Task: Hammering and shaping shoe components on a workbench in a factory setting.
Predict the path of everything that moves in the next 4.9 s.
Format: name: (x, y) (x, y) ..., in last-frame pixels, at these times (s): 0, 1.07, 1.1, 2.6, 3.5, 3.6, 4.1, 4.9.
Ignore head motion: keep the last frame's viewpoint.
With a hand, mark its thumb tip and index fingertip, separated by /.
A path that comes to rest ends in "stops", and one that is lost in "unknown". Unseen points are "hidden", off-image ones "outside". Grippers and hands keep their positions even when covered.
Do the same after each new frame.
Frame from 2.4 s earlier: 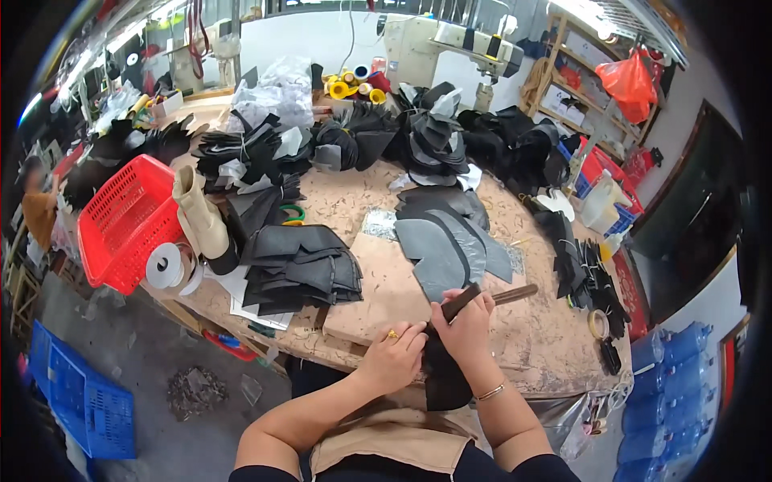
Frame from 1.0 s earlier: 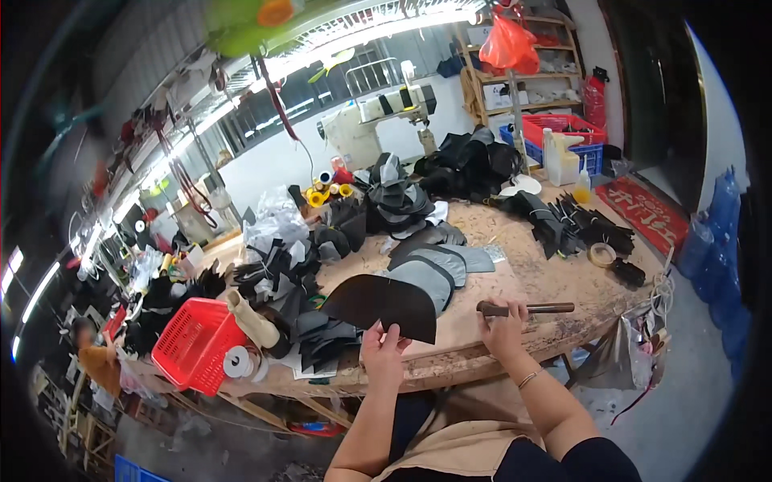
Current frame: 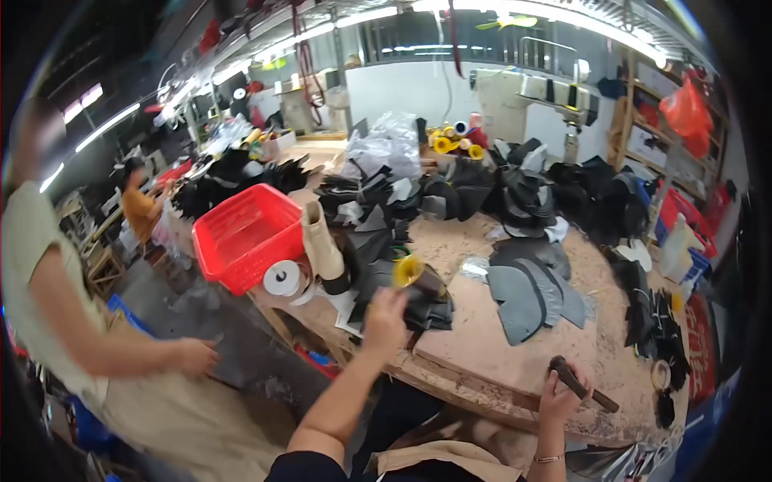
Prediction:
wooden-handled hammer: (579, 384) (573, 383) (571, 381) (586, 344) stops
black leather shoe piece: (516, 301) (516, 301) (516, 301) (516, 301) (537, 286) (535, 302) (537, 354) (519, 357)
yellow thread spool: (413, 274) (427, 239) (422, 239) (575, 229) stops
left hand: (397, 313)/(404, 291) (428, 259)/(417, 238) (427, 259)/(413, 238) (488, 367)/(491, 361) (523, 293)/(528, 289) (524, 306)/(533, 300) (512, 382)/(530, 354) (508, 361)/(516, 351)
right hand: (555, 372)/(569, 365) (545, 372)/(560, 362) (542, 372)/(558, 362) (573, 240)/(584, 243) (534, 305)/(544, 295) (537, 314)/(551, 306) (523, 379)/(533, 374) (525, 375)/(530, 374)

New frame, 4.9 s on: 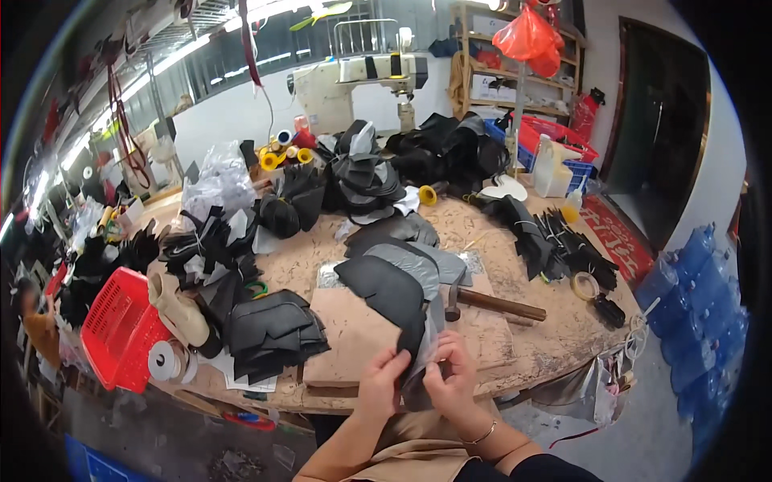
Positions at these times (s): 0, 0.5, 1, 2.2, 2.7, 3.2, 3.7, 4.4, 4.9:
wooden-handled hammer: (489, 302) (489, 302) (492, 306) (505, 305) (498, 298) (493, 302) (493, 307) (484, 314) (473, 299)
black leather shoe piece: (413, 349) (292, 307) (399, 370) (421, 400) stops
clear plastic backing film: (428, 347) (486, 446) hidden hidden hidden hidden hidden hidden hidden
left hand: (406, 356)/(410, 342) (273, 293)/(280, 293) (423, 367)/(439, 352) (432, 364)/(440, 355) (429, 363)/(438, 355) (423, 361)/(436, 355) (421, 361)/(430, 356) (415, 366)/(429, 353) (413, 367)/(428, 357)
right hand: (430, 363)/(434, 361) (484, 425)/(484, 426) (455, 297)/(464, 285) (472, 303)/(472, 308) (460, 310)/(461, 315) (461, 315)/(461, 321) (460, 312)/(458, 319) (458, 316)/(458, 322) (451, 309)/(450, 319)

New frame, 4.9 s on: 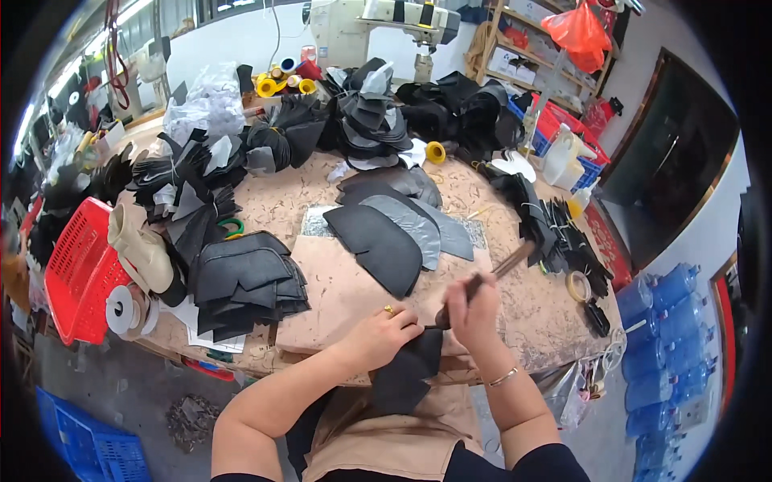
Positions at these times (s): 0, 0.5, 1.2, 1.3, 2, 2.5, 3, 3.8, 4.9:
wooden-handled hammer: (487, 280) (485, 285) (471, 286) (470, 281) (467, 291) (468, 290) (477, 288) (459, 293) (515, 301)
black leather shoe piece: (405, 372) (406, 372) (404, 373) (403, 373) (404, 375) (402, 376) (404, 375) (400, 381) (412, 352)
left hand: (400, 338)/(418, 329) (399, 337)/(410, 329) (394, 338)/(407, 328) (394, 337)/(406, 327) (395, 338)/(404, 332) (390, 345)/(398, 335) (390, 344)/(399, 333) (388, 349)/(391, 336) (431, 322)/(431, 320)
right hand: (458, 284)/(453, 294) (447, 283)/(446, 285) (429, 289)/(431, 291) (430, 287)/(430, 289) (431, 290)/(430, 298) (427, 298)/(426, 300) (434, 299)/(434, 300) (409, 305)/(413, 305) (476, 296)/(477, 297)

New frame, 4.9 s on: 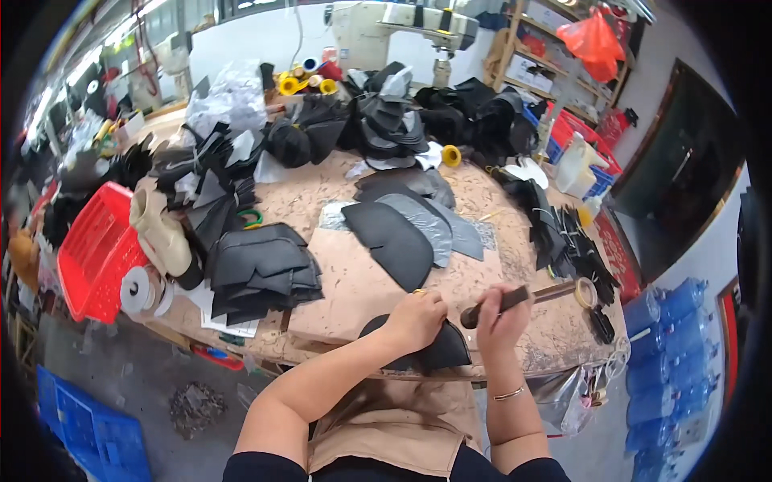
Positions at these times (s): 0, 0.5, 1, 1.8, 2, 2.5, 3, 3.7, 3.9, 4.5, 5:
wooden-handled hammer: (521, 299) (506, 297) (504, 294) (496, 287) (494, 286) (490, 281) (482, 285) (479, 281) (468, 283) (465, 280) (503, 290)
left hand: (440, 317)/(440, 316) (423, 327)/(437, 321) (415, 326)/(430, 317) (411, 324)/(424, 321) (413, 324)/(425, 322) (405, 324)/(417, 321) (406, 324)/(416, 321) (399, 324)/(407, 320) (392, 324)/(402, 319) (382, 327)/(394, 323) (427, 320)/(435, 315)
right hand: (483, 292)/(485, 294) (463, 291)/(465, 292) (465, 289)/(466, 289) (458, 283)/(460, 282) (458, 283)/(458, 285) (456, 282)/(456, 283) (444, 291)/(444, 293) (434, 289)/(437, 288) (432, 287)/(433, 288) (422, 289)/(425, 290) (460, 287)/(470, 288)

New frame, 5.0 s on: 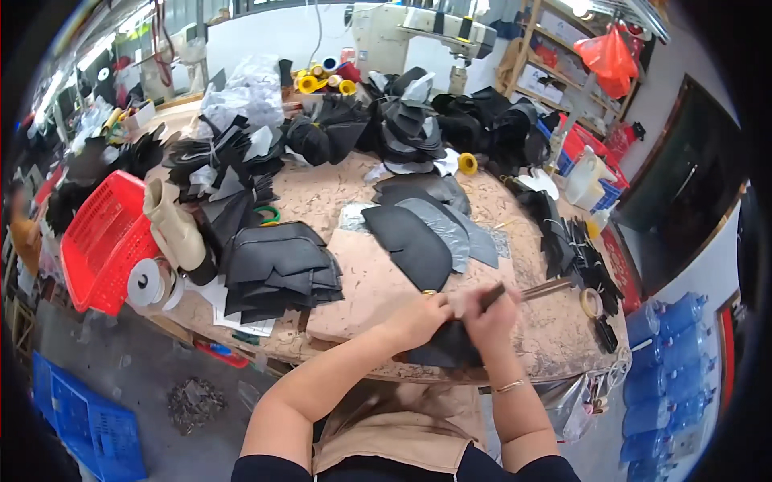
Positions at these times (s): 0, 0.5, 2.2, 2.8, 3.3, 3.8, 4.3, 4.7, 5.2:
wooden-handled hammer: (516, 298) (509, 293) (491, 285) (491, 281) (486, 285) (486, 284) (515, 286) (515, 306) (509, 299)
black leather shoe piece: (444, 345) (448, 347) (452, 347) (450, 347) (451, 344) (453, 345) (453, 355) (449, 364) (447, 369)
left hand: (440, 324)/(448, 320) (427, 325)/(438, 321) (416, 333)/(426, 319) (414, 334)/(423, 323) (419, 338)/(426, 324) (413, 340)/(423, 326) (428, 323)/(430, 319) (435, 327)/(449, 318) (427, 332)/(444, 323)
right hand: (476, 293)/(485, 294) (462, 297)/(473, 298) (442, 295)/(455, 296) (443, 292)/(456, 288) (437, 297)/(450, 293) (433, 298)/(446, 293) (466, 296)/(478, 296) (475, 311)/(486, 309) (458, 305)/(473, 301)

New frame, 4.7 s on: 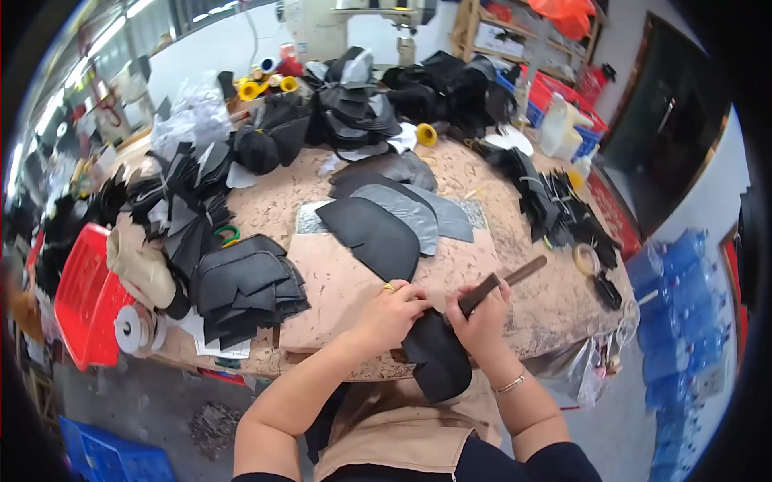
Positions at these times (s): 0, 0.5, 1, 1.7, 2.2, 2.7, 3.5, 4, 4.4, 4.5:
wooden-handled hammer: (497, 284) (489, 278) (485, 273) (486, 266) (469, 270) (466, 266) (466, 267) (446, 270) (442, 265) (463, 265)
left hand: (415, 319)/(428, 307) (407, 326)/(424, 313) (404, 328)/(417, 315) (398, 321)/(407, 313) (400, 317)/(409, 304) (398, 329)/(403, 313) (392, 352)/(398, 328) (390, 355)/(397, 335) (387, 358)/(393, 343) (394, 361)/(403, 344)
right hand: (453, 296)/(465, 293) (433, 293)/(448, 287) (437, 290)/(451, 283) (431, 288)/(442, 284) (419, 286)/(432, 284) (416, 283)/(428, 281) (411, 283)/(427, 278) (395, 291)/(405, 284) (391, 292)/(401, 282) (404, 283)/(419, 275)

